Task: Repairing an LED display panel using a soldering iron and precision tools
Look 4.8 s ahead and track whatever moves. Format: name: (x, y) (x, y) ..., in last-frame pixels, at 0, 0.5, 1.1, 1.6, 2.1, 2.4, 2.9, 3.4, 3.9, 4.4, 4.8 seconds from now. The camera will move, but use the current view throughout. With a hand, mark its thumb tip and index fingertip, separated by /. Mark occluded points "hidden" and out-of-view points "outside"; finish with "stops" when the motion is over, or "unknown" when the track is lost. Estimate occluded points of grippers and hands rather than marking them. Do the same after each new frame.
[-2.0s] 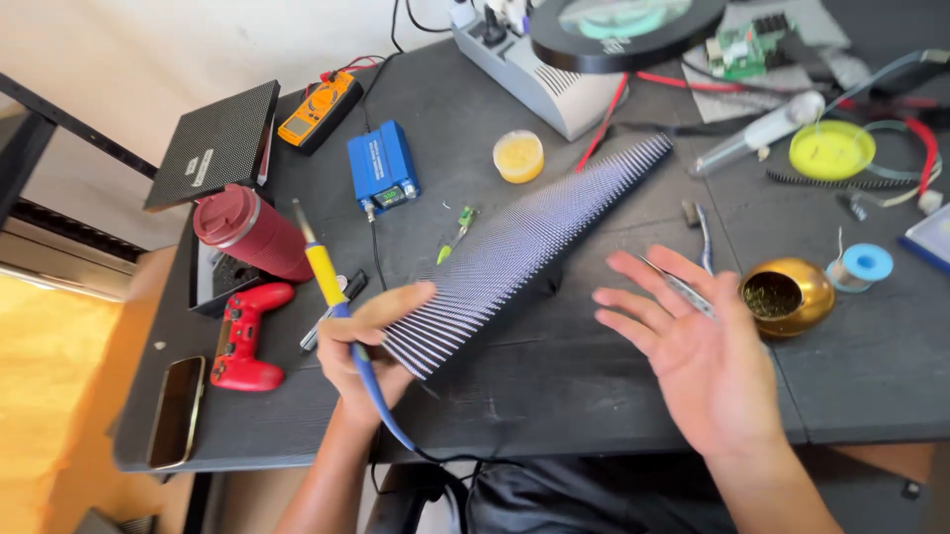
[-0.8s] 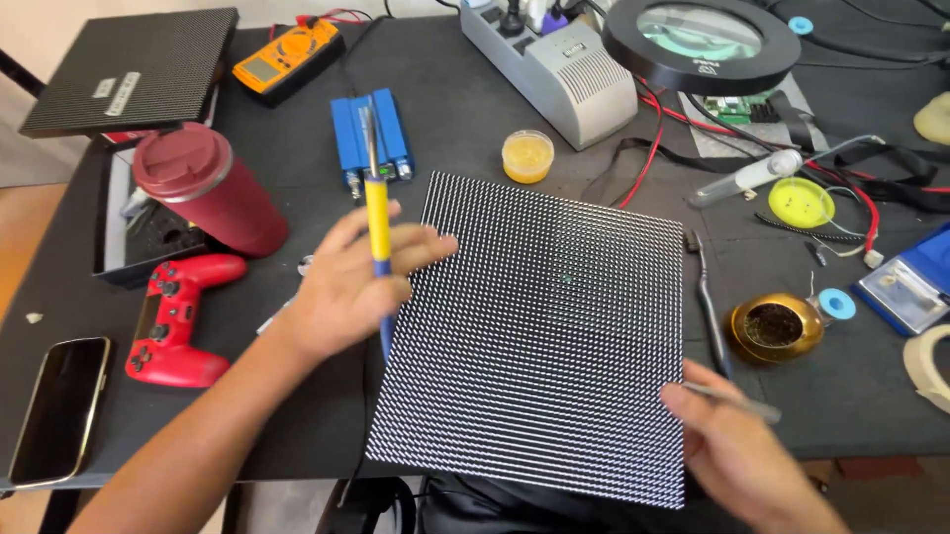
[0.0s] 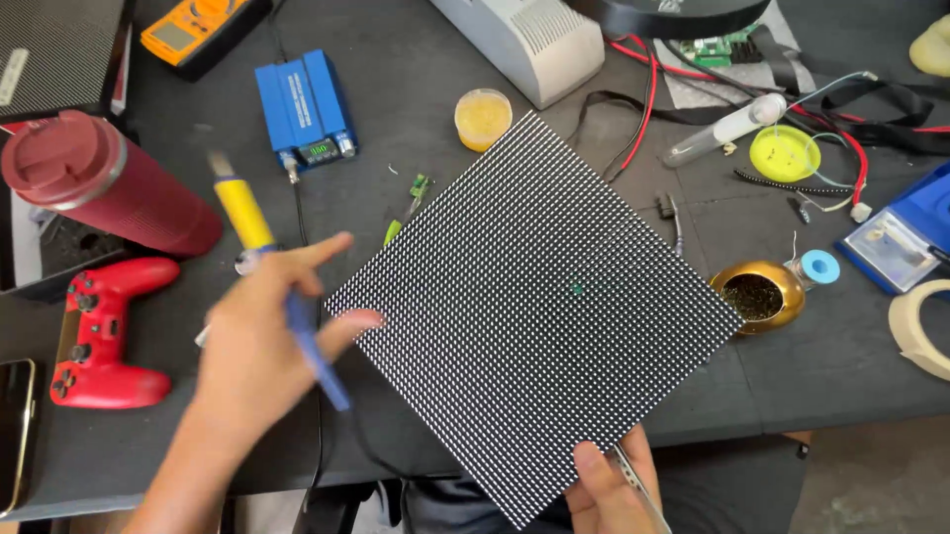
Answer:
square black LED matrix panel: (531, 311) (534, 328) (526, 329) (522, 321) (512, 325) stops
yellow and blue soldering iron: (270, 267) (371, 223) (399, 203) (399, 202) (242, 255) (78, 430) outside outside outside (809, 417) (694, 374)
metal tweezers: (638, 487) (592, 512) (600, 511) (859, 428) (790, 353) stops
blue spool of solder wire: (813, 270) (813, 270) (813, 270) (813, 270) (813, 270) (813, 270) (813, 270) (813, 270) (831, 258) (545, 243) (548, 303)
left hand: (373, 323)/(305, 296) (437, 278)/(382, 240) (454, 263)/(406, 220) (455, 244)/(410, 213) (269, 283)/(237, 248) (86, 380)/(121, 358) outside (934, 403)/(889, 390) (866, 280)/(856, 247) (595, 253)/(590, 241) (573, 282)/(570, 273)
right hand: (545, 425)/(574, 355) (556, 475)/(555, 483) (599, 494)/(553, 460) (808, 401)/(821, 366) (741, 379)/(792, 297) (766, 383)/(819, 317) outside outside outside (809, 428)/(797, 392) (698, 381)/(684, 346)

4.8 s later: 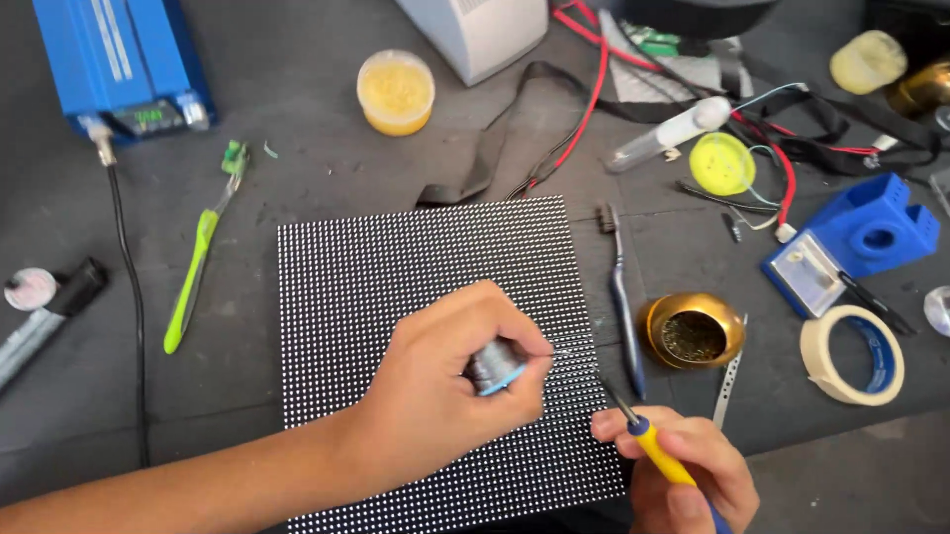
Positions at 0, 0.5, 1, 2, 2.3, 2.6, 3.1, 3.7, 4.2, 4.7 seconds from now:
yellow and blue soldering iron: (680, 479) (659, 471) stops
blue spool of solder wire: (496, 365) (505, 400) (505, 405) (503, 413) stops
left hand: (539, 366)/(540, 362) (543, 377)/(532, 383) (539, 379)/(525, 385) (536, 381)/(517, 389) (534, 383)/(517, 391) (535, 383)/(516, 390) (531, 382)/(514, 389) (532, 384)/(514, 391) stops
right hand: (686, 490)/(667, 439) (669, 489)/(650, 441) (666, 490)/(645, 438) (677, 492)/(648, 439) (685, 491)/(651, 438) (688, 491)/(649, 438) (685, 490)/(651, 437) (683, 489)/(648, 436) (684, 492)/(649, 438) (684, 491)/(644, 442)

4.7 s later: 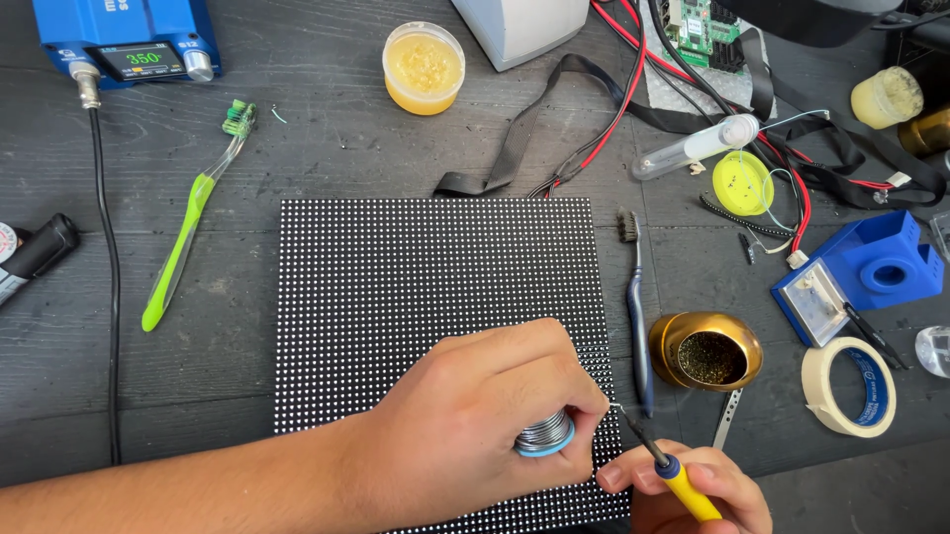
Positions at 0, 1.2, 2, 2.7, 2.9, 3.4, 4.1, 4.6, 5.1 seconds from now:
yellow and blue soldering iron: (704, 509) outside outside outside outside (817, 495) (787, 500) stops
blue spool of solder wire: (545, 433) (801, 327) (814, 327) (899, 331) (783, 380) (658, 441) (642, 433) stops
left hand: (596, 410)/(584, 425) (828, 375)/(836, 363) (820, 390)/(814, 368) outside/(934, 360) (838, 381)/(845, 392) (718, 424)/(723, 426) (702, 411)/(702, 416) (699, 408)/(695, 418) (694, 405)/(694, 417)
right hand: (736, 532)/(690, 474) outside (925, 515)/(834, 485) outside outside (890, 519)/(838, 531) (851, 516)/outside stops

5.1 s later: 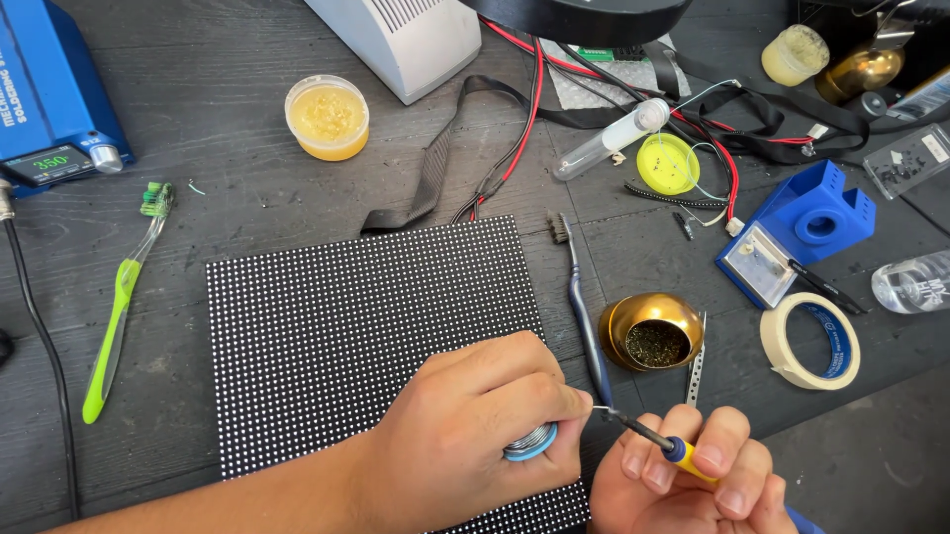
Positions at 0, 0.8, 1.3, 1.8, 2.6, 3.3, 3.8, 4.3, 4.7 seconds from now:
yellow and blue soldering iron: (712, 473) (711, 471) (711, 471) (712, 469) (783, 462) (828, 522) (743, 494) (724, 481) (719, 480)
blue spool of solder wire: (530, 441) (530, 440) (531, 440) (528, 434) (519, 365) (523, 368) (535, 430) stops
left hand: (582, 400)/(576, 414) (582, 401)/(571, 415) (581, 401)/(570, 415) (579, 396)/(569, 408) (585, 373)/(583, 365) (588, 398)/(596, 401) (605, 420)/(602, 425) (599, 411)/(596, 414) (597, 409)/(593, 411)
right hand: (777, 481)/(718, 513) (772, 475)/(716, 514) (775, 477)/(717, 516) (771, 469)/(718, 508) (830, 487)/(749, 472) outside (817, 526)/outside (803, 511)/(729, 526) (801, 513)/(727, 526)

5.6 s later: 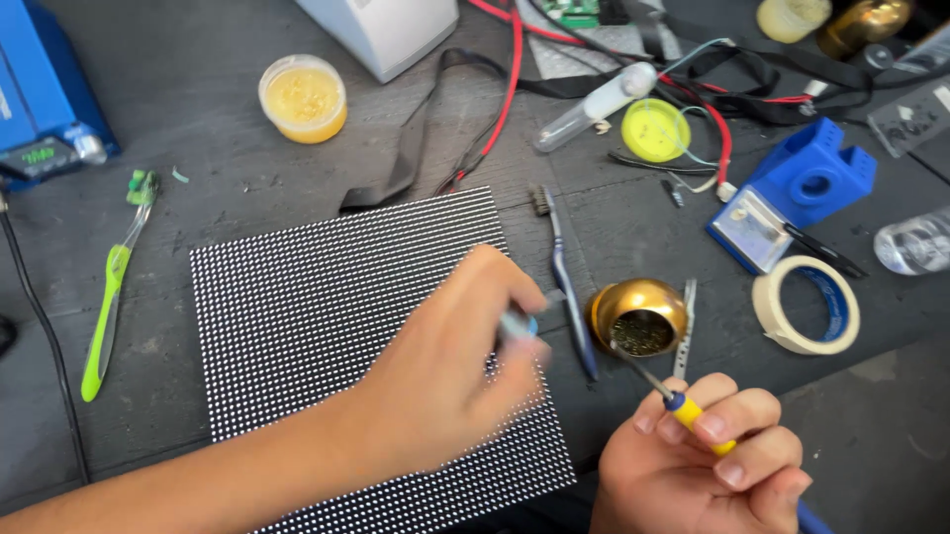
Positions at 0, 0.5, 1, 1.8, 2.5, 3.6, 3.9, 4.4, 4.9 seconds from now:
yellow and blue soldering iron: (723, 442) outside outside (509, 500) (489, 433) (488, 427) (483, 426) (485, 431) (487, 436)
metal tweezers: (684, 332) (684, 332) (684, 332) (369, 306) (358, 346) stops
blue spool of solder wire: (517, 328) (621, 228) (613, 227) stops
left hand: (534, 340)/(542, 312) (659, 264)/(656, 229) (743, 323)/(730, 327) (393, 340)/(395, 314) (376, 332)/(369, 327) stops
right hand: (803, 484)/(721, 480) outside outside outside (477, 469)/(464, 463) (480, 467)/(461, 461) (477, 464)/(457, 457) (479, 472)/(459, 460) (478, 480)/(459, 464)

